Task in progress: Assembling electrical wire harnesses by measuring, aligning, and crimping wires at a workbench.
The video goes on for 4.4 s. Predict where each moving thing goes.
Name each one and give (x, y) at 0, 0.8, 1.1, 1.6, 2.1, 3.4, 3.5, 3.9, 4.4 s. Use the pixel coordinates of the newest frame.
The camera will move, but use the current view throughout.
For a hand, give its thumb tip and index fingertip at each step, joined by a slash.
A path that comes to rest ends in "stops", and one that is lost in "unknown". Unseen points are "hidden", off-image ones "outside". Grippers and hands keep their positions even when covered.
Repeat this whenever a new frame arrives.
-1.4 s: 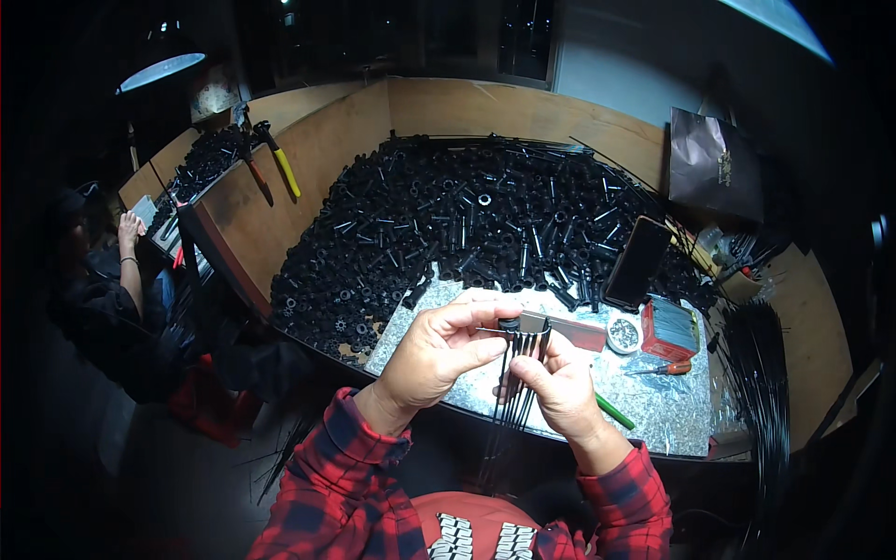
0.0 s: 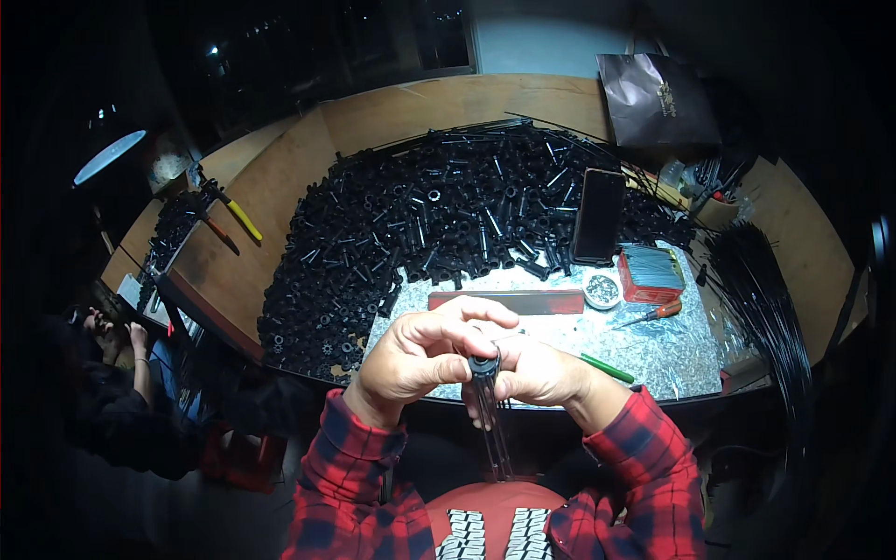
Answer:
bundle of thin black metal ribs: (490, 420) (465, 392) (461, 389) (452, 390) (443, 390) (442, 391) (445, 392) (451, 411) hidden
black plastic tubular hub: (483, 363) (446, 345) (443, 345) (434, 349) (429, 348) (413, 367) (416, 368) (436, 392) (447, 405)
green-handled pincers: (591, 365) (591, 365) (591, 365) (591, 365) (591, 365) (563, 360) (564, 359) (551, 339) (561, 359)
left hand: (467, 386)/(493, 338) (457, 359)/(459, 335) (457, 351)/(453, 328) (453, 364)/(442, 338) (442, 358)/(445, 336) (441, 362)/(433, 351) (441, 364)/(436, 357) (464, 392)/(451, 390) (486, 443)/(458, 365)
right hand: (485, 387)/(471, 397) (460, 371)/(472, 376) (456, 368)/(469, 369) (448, 379)/(464, 379) (437, 378)/(460, 377) (572, 383)/(593, 373) (571, 383)/(592, 375) (553, 383)/(571, 380) (572, 355)/(574, 334)

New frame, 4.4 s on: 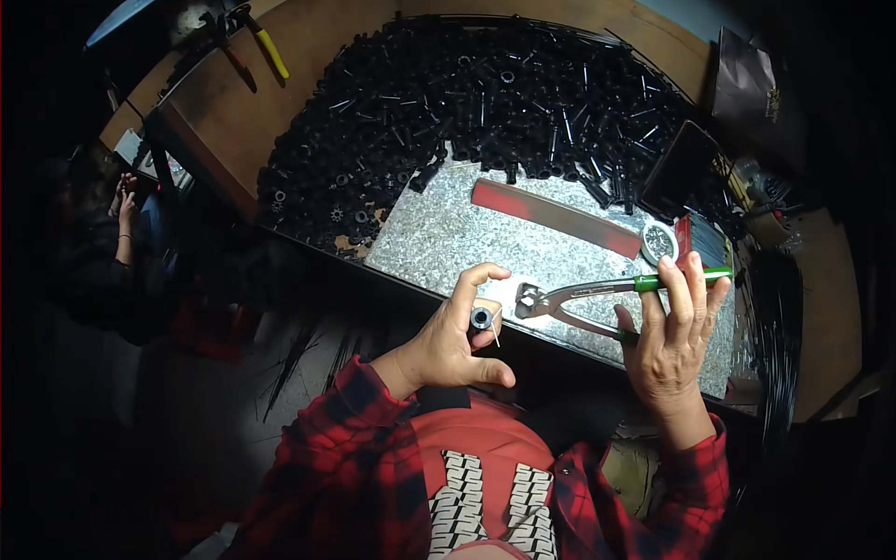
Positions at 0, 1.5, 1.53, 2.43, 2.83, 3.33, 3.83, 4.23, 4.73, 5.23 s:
black plastic tubular hub: (480, 319) (477, 321) (477, 327) (473, 330) (468, 325) (469, 329) (472, 333) (487, 334) stops
green-handled pincers: (616, 305) (540, 382) (543, 393) (531, 364) (548, 350) (661, 226) (643, 213) (583, 319) (575, 353) (571, 347)
left hand: (516, 380)/(503, 273) (506, 385)/(506, 334) (503, 389)/(505, 338) (500, 386)/(515, 333) (504, 374)/(509, 302) (509, 378)/(498, 290) (511, 383)/(500, 292) (527, 383)/(509, 286) (539, 381)/(516, 285) (534, 394)/(516, 284)
right hand: (631, 306)/(647, 286) (574, 401)/(571, 404) (574, 407)/(563, 425) (551, 395)/(555, 375) (576, 369)/(589, 357) (678, 250)/(683, 248) (666, 245)/(668, 238) (528, 338)/(531, 331) (510, 350)/(515, 339) (507, 344)/(509, 338)

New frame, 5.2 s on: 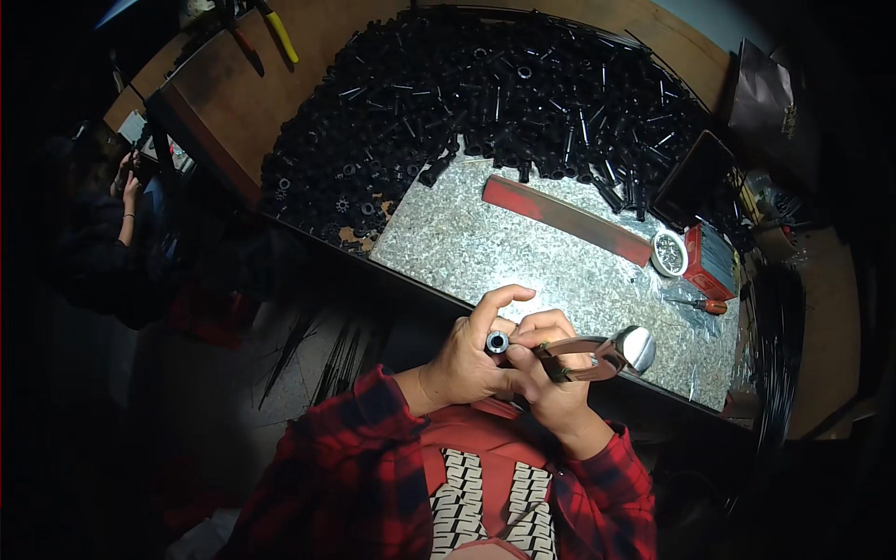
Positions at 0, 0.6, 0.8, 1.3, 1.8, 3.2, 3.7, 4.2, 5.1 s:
black plastic tubular hub: (497, 342) (492, 340) (490, 340) (491, 339) (489, 340) (436, 306) (476, 326) (489, 333) (472, 338)
green-handled pincers: (580, 358) (550, 350) (530, 359) (565, 352) (552, 363) (539, 346) (550, 362) (558, 374) (534, 388)
left hand: (537, 402)/(523, 287) (533, 403)/(522, 289) (536, 390)/(522, 291) (536, 395)/(520, 287) (531, 374)/(519, 287) (476, 364)/(471, 249) (528, 379)/(512, 284) (539, 379)/(523, 293) (515, 371)/(520, 313)
right hand: (512, 349)/(514, 343) (510, 352)/(514, 346) (509, 363)/(514, 345) (503, 360)/(513, 341) (503, 365)/(513, 343) (566, 390)/(562, 323) (585, 393)/(577, 335) (592, 406)/(578, 345) (572, 431)/(556, 362)

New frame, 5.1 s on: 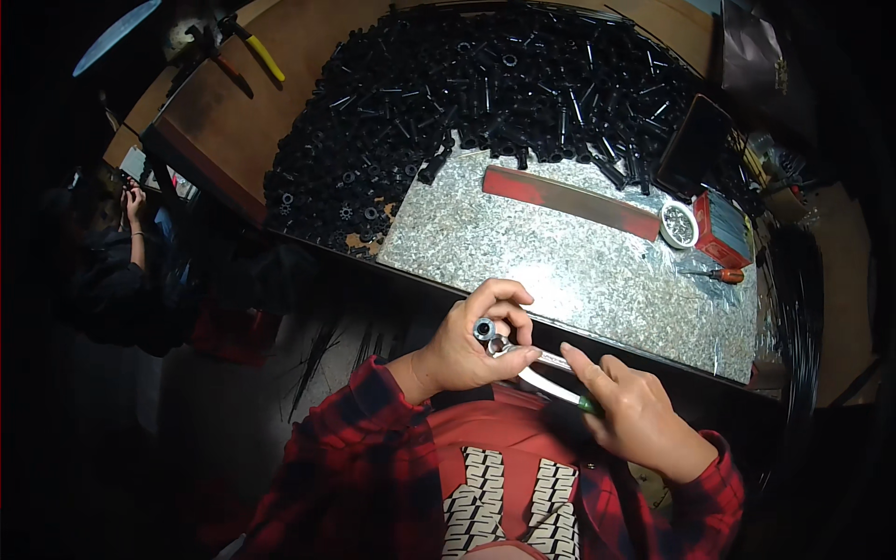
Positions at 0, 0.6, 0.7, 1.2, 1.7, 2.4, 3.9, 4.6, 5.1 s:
black plastic tubular hub: (483, 329) (50, 314) (63, 313) hidden hidden hidden hidden hidden hidden
green-handled pincers: (553, 375) (621, 263) (629, 261) (644, 278) stops
bundle of thin black metal ribs: hidden hidden hidden hidden hidden hidden (861, 210) (730, 107) (569, 106)
left hand: (530, 359)/(529, 299) (49, 373)/(55, 268) (51, 359)/(58, 263) (269, 295)/(289, 272) (354, 293)/(339, 284) (442, 333)/(432, 309) (496, 378)/(502, 350) (583, 196)/(523, 73) (637, 211)/(594, 98)
right hand: (594, 416)/(571, 346) (645, 300)/(657, 257) (654, 300)/(667, 260) (729, 334)/(747, 315) (785, 357)/(794, 351) (792, 348)/(798, 348) (870, 284)/(872, 287) (765, 193)/(779, 211) (631, 171)/(645, 142)

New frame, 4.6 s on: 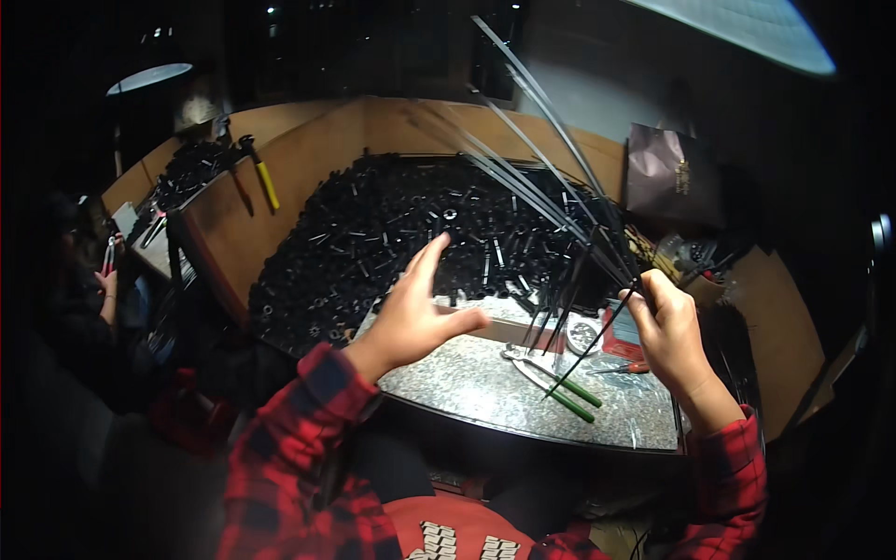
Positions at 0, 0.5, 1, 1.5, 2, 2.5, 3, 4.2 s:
bundle of thin black metal ribs: (595, 238) (475, 261) (452, 282) (506, 307) (525, 314) (488, 374) (478, 379) (481, 374)
left hand: (483, 322)/(446, 238) (527, 329)/(494, 253) (446, 253)/(443, 248) (502, 274)/(504, 250) (511, 275)/(519, 262) (482, 364)/(516, 350) (473, 451)/(488, 396) (471, 433)/(495, 381)
right hand: (629, 292)/(642, 302) (517, 301)/(525, 280) (513, 417)/(518, 387) (544, 425)/(534, 395) (565, 412)/(550, 367) (494, 445)/(491, 446) (477, 454)/(472, 447) (648, 335)/(646, 330)

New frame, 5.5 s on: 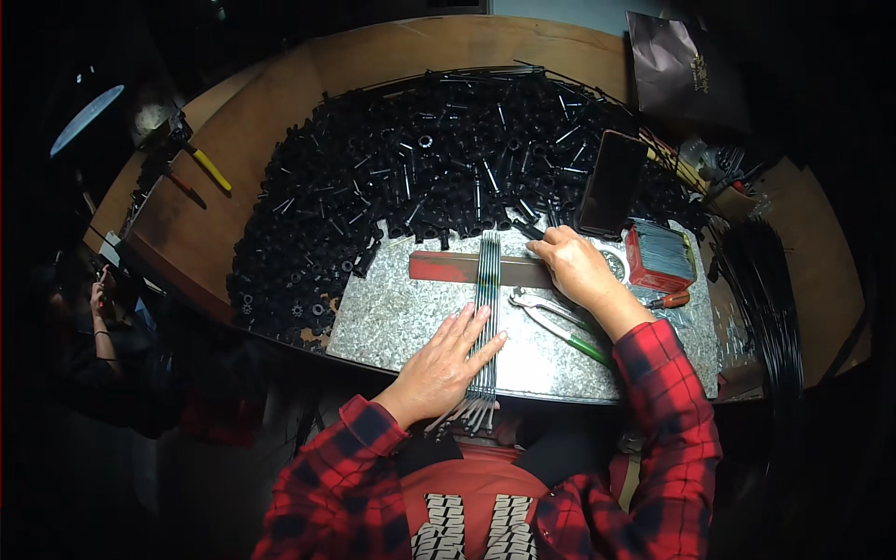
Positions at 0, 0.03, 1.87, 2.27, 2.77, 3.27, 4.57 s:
left hand: (471, 362)/(503, 333) (471, 362)/(503, 333) (498, 406)/(505, 334) (491, 398)/(505, 334) (481, 390)/(501, 333) (485, 400)/(505, 331) (484, 372)/(502, 333)
right hand: (549, 257)/(534, 244) (549, 257)/(534, 244) (545, 251)/(539, 246) (535, 249)/(524, 241) (556, 233)/(558, 221) (683, 265)/(686, 259) (545, 251)/(533, 238)

